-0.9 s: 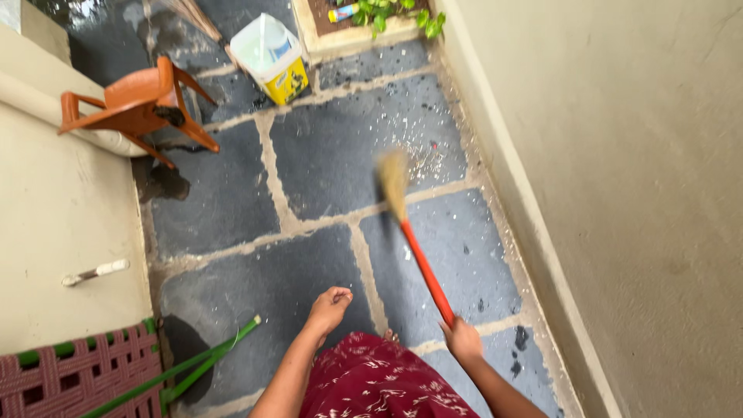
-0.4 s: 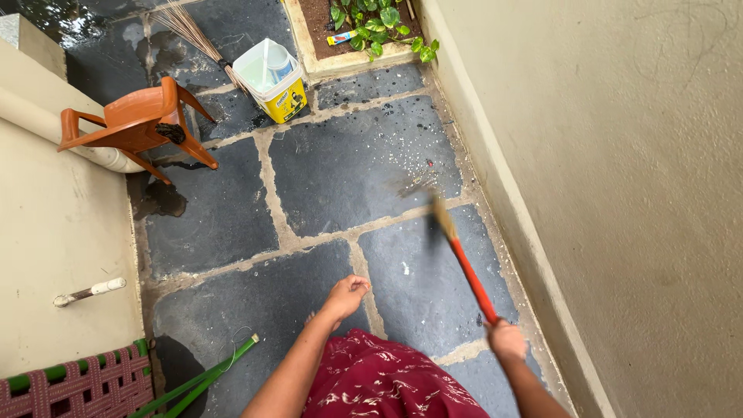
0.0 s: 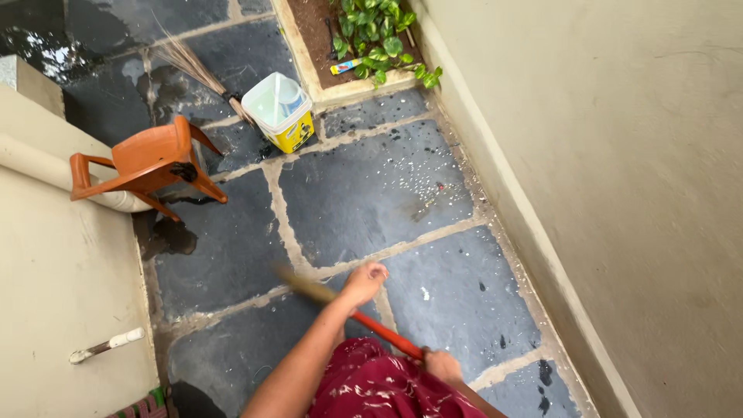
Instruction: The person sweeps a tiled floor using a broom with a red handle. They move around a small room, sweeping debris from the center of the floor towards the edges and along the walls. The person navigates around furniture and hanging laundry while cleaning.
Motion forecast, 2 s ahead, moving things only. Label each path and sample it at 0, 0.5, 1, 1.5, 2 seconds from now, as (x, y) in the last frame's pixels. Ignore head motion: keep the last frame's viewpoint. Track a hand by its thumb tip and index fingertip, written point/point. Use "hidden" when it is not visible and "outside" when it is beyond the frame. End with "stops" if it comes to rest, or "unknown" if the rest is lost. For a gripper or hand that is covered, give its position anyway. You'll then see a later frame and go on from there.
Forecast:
red-handled grass broom: (360, 318) (398, 246) (357, 234) (468, 307) (405, 248)
left hand: (383, 274)/(383, 272) (319, 258)/(321, 258) (301, 232)/(304, 232) (314, 222)/(318, 223) (309, 221)/(314, 223)
right hand: (414, 355)/(427, 350) (412, 308)/(428, 308) (388, 282)/(402, 283) (414, 377)/(426, 382) (382, 284)/(387, 292)

